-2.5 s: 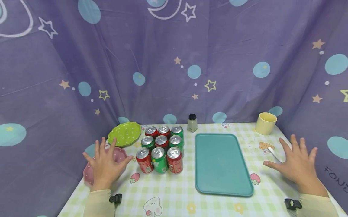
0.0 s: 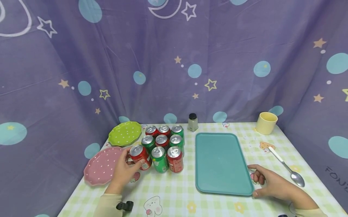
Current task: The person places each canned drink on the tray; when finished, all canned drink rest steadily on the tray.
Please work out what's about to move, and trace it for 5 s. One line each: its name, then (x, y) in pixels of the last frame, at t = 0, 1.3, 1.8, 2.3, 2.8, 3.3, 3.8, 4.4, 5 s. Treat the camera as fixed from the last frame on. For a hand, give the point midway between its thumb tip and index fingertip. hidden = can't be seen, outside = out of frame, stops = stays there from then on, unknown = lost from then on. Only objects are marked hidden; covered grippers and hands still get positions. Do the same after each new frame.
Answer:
red soda can: (140, 157) (221, 145) (230, 139) (234, 139) stops
left hand: (136, 153) (218, 138) (228, 134) (231, 133) (229, 133) (188, 142) (151, 147) (156, 156) (156, 156)

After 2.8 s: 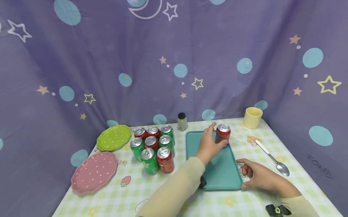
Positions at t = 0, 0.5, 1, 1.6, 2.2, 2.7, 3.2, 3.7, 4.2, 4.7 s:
green soda can: (150, 162) (150, 162) (150, 162) (150, 161) (149, 161) (139, 156) (133, 147) (154, 133) (191, 130) (204, 136)
left hand: (217, 130) (176, 141) (140, 149) (147, 158) (146, 158) (134, 152) (128, 144) (150, 131) (187, 127) (201, 131)

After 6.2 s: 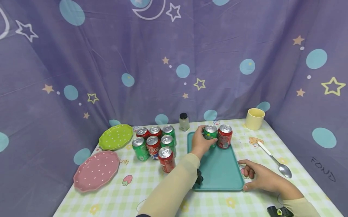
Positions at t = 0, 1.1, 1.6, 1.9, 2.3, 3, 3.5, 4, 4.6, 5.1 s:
red soda can: (167, 160) (167, 160) (166, 161) (167, 161) (167, 161) (166, 161) (162, 153) (179, 143) (195, 141) (197, 138)
left hand: (208, 132) (164, 150) (164, 156) (164, 156) (164, 157) (163, 156) (158, 149) (177, 139) (192, 135) (192, 133)

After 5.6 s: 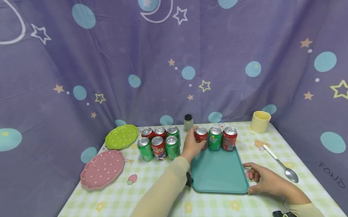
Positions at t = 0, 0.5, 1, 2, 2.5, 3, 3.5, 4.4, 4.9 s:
green soda can: (146, 149) (146, 149) (146, 149) (146, 149) (146, 149) (145, 149) (145, 149) (142, 146) (137, 139)
left hand: (198, 133) (198, 133) (196, 132) (137, 140) (139, 145) (143, 147) (143, 147) (138, 145) (134, 138)

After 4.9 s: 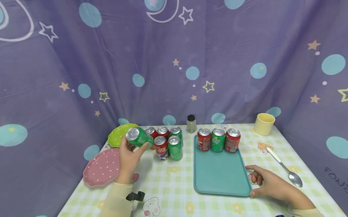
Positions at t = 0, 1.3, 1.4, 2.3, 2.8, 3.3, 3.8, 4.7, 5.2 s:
green soda can: (140, 138) (217, 148) (219, 149) (234, 151) stops
left hand: (137, 137) (215, 146) (217, 147) (230, 149) (232, 149) (229, 150) (183, 138) (157, 145) (159, 148)

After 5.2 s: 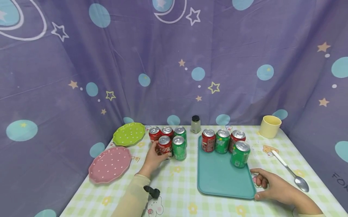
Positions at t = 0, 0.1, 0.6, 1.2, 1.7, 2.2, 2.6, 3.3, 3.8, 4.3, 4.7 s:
red cola can: (165, 147) (165, 147) (165, 147) (163, 146) (155, 137) (179, 137) (206, 145) (222, 152) stops
left hand: (163, 147) (163, 147) (163, 147) (161, 146) (153, 137) (176, 137) (203, 145) (219, 152) stops

